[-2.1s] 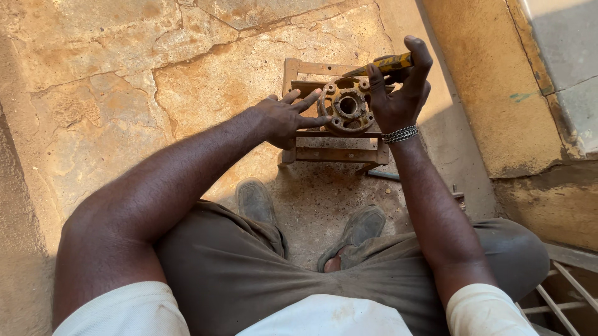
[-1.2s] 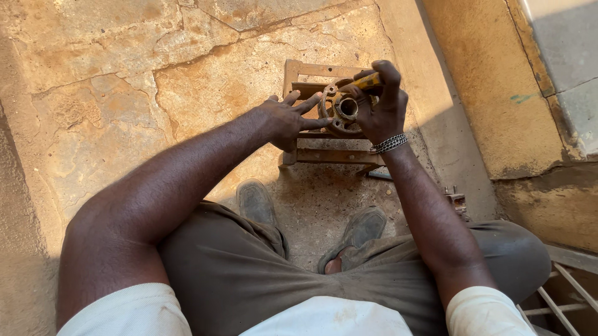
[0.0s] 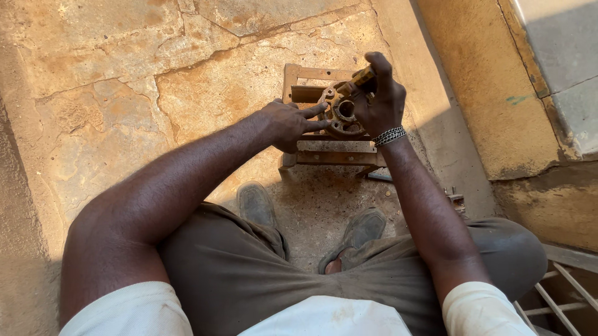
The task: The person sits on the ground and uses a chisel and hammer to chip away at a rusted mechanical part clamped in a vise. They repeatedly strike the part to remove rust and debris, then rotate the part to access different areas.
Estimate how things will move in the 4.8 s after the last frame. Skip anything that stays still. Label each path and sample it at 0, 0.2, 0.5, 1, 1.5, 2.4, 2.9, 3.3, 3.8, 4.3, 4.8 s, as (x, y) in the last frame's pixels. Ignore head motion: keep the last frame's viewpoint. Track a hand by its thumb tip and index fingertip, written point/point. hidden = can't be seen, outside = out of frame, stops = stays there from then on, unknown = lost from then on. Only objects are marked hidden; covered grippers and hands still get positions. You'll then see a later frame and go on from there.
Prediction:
yellow metal chisel: (355, 81) (364, 70) (359, 69) (354, 84) (361, 75) (372, 68) (373, 66) (380, 66) (377, 66) (363, 84) (388, 69)
right hand: (352, 77)/(374, 50) (351, 76)/(375, 47) (346, 72)/(373, 43) (346, 78)/(368, 48) (355, 71)/(384, 45) (363, 64)/(394, 41) (359, 67)/(384, 39) (363, 64)/(394, 37) (363, 69)/(390, 35) (362, 78)/(387, 47) (373, 72)/(406, 47)

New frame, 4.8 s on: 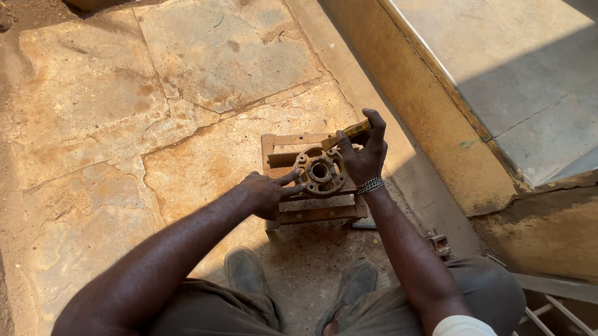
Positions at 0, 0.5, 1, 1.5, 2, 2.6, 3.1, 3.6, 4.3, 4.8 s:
yellow metal chisel: (347, 133) (323, 150) (322, 148) (316, 146) (308, 157) (327, 154) (380, 149) (357, 167) (354, 167) (371, 149)
right hand: (335, 136)/(358, 115) (317, 150)/(327, 129) (314, 148)/(328, 132) (310, 149)/(318, 128) (304, 152)/(312, 135) (323, 150)/(337, 131) (365, 150)/(400, 139) (355, 163)/(374, 156) (358, 158)/(375, 147) (361, 149)/(378, 141)

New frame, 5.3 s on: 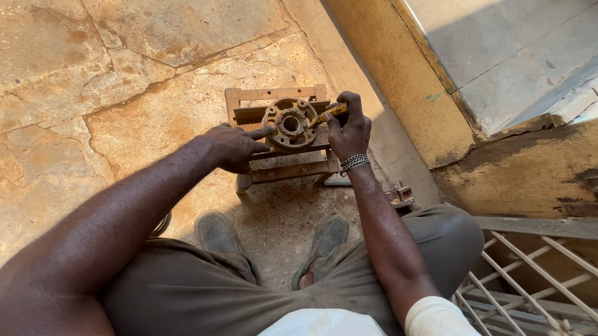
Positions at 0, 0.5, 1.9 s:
yellow metal chisel: (328, 114) (356, 102) (330, 116)
left hand: (248, 173)/(274, 154) (248, 170)/(274, 151) (256, 162)/(270, 148)
right hand: (333, 108)/(349, 97) (347, 102)/(365, 90) (322, 121)/(339, 100)

